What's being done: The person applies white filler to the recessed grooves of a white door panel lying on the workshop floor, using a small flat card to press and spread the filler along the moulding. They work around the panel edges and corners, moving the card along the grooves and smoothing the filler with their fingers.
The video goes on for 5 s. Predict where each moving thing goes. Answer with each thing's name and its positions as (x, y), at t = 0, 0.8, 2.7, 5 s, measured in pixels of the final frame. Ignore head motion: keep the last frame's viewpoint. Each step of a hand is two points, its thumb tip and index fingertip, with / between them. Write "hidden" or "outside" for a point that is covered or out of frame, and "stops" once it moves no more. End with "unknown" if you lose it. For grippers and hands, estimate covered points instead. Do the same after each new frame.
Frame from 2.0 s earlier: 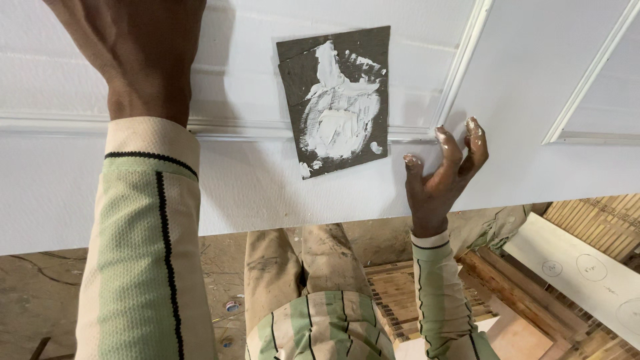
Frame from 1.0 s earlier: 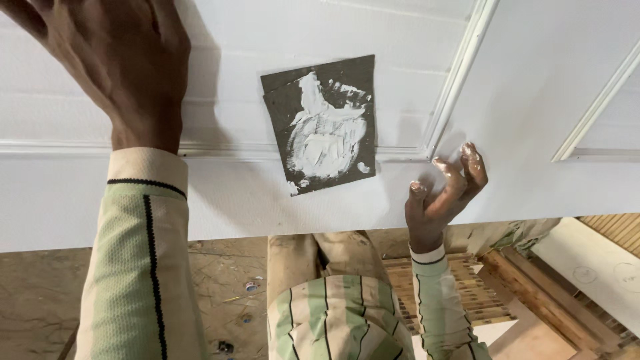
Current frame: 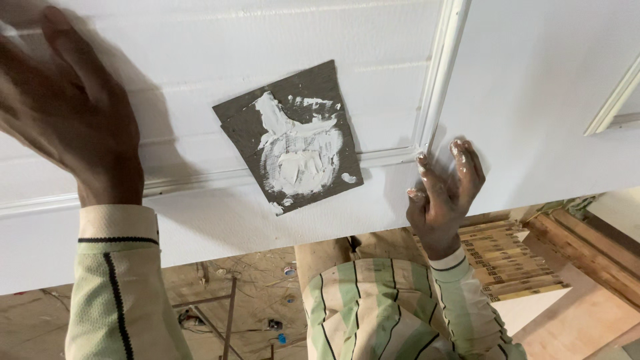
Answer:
left hand: (61, 55)/(23, 32) (63, 61)/outside (110, 53)/(66, 27) unknown
right hand: (420, 184)/(419, 161) (431, 170)/(425, 139) (461, 178)/(466, 134) (503, 205)/(536, 133)

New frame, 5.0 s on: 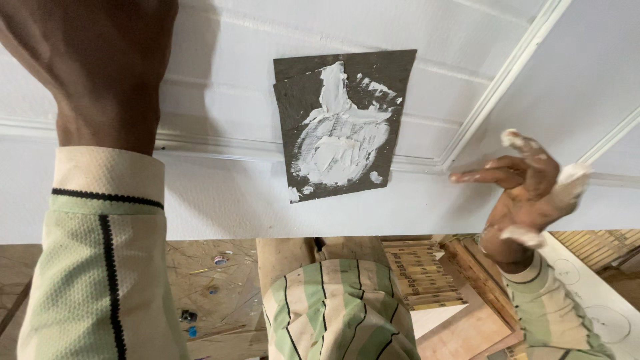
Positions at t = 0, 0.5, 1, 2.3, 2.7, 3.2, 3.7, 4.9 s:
right hand: (509, 236)/(564, 180) (457, 220)/(475, 164) (473, 224)/(479, 166) (430, 198)/(459, 190) (425, 199)/(449, 188) (437, 199)/(439, 189) (470, 197)/(464, 188) (437, 208)/(439, 175)

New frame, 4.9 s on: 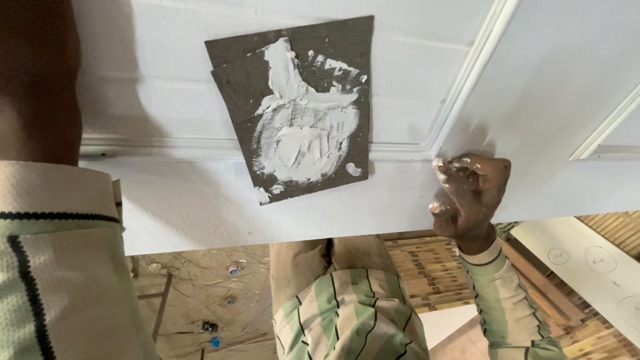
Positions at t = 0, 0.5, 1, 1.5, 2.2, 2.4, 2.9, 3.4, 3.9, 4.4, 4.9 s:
right hand: (438, 199)/(438, 163) (455, 186)/(448, 159) (437, 178)/(432, 154) (447, 188)/(443, 150) (419, 200)/(413, 158) (425, 207)/(428, 163) (427, 202)/(470, 141) (411, 146)/(454, 72) (428, 175)/(449, 148) (416, 170)/(418, 135) (420, 164)/(420, 142)

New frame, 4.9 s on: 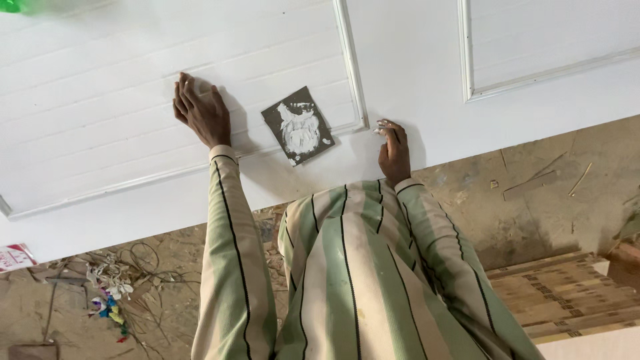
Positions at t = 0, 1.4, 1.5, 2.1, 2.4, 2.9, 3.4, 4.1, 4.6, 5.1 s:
left hand: (214, 82)/(187, 70) (262, 152)/(270, 156) (285, 159)/(292, 168) (292, 153)/(298, 158) (290, 151)/(296, 155) (291, 150)/(298, 155) (292, 150)/(299, 155) (292, 148)/(300, 154) (289, 148)/(298, 154) (283, 158)/(295, 161)
right hand: (388, 144)/(379, 132) (374, 132)/(388, 114) (368, 131)/(384, 111) (394, 116)/(400, 95) (390, 151)/(391, 131) (363, 122)/(361, 100) (390, 106)/(379, 101) (368, 55)/(358, 31) (409, 84)/(417, 62) (448, 162)/(450, 151)

